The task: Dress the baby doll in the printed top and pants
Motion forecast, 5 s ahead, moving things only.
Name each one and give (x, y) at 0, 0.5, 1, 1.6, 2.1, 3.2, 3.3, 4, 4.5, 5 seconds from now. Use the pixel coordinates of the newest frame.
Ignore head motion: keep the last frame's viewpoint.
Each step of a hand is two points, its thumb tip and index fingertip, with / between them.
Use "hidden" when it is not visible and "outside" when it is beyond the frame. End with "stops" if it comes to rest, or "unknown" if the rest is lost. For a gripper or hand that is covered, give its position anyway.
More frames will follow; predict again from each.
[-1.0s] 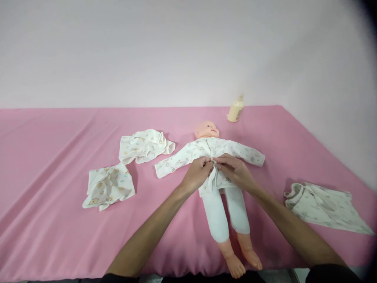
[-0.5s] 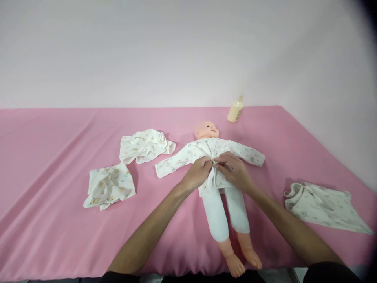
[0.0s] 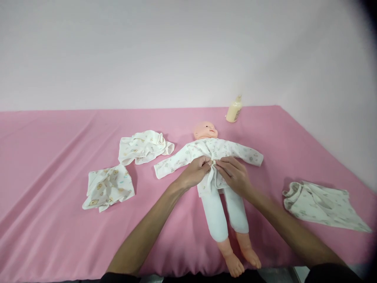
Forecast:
white printed baby top: (210, 155) (210, 155) (213, 159) (216, 162) (215, 165) (211, 164) stops
white green-print baby pants: (322, 205) (322, 205) (322, 205) (322, 205) (322, 205) (322, 205) (322, 205) (320, 200) (319, 195) (282, 221)
left hand: (214, 162)/(209, 170) (214, 163)/(212, 169) (218, 189)/(214, 177) (212, 204)/(220, 193) (212, 203)/(195, 182) (191, 195)/(192, 192) (188, 200)/(190, 201) (191, 207)/(194, 209) (197, 206)/(202, 205) (236, 170)/(227, 153)
right hand: (219, 168)/(214, 163) (219, 168)/(214, 163) (224, 191)/(221, 178) (239, 201)/(233, 200) (241, 185)/(237, 185) (235, 193)/(231, 191) (237, 196)/(233, 191) unknown

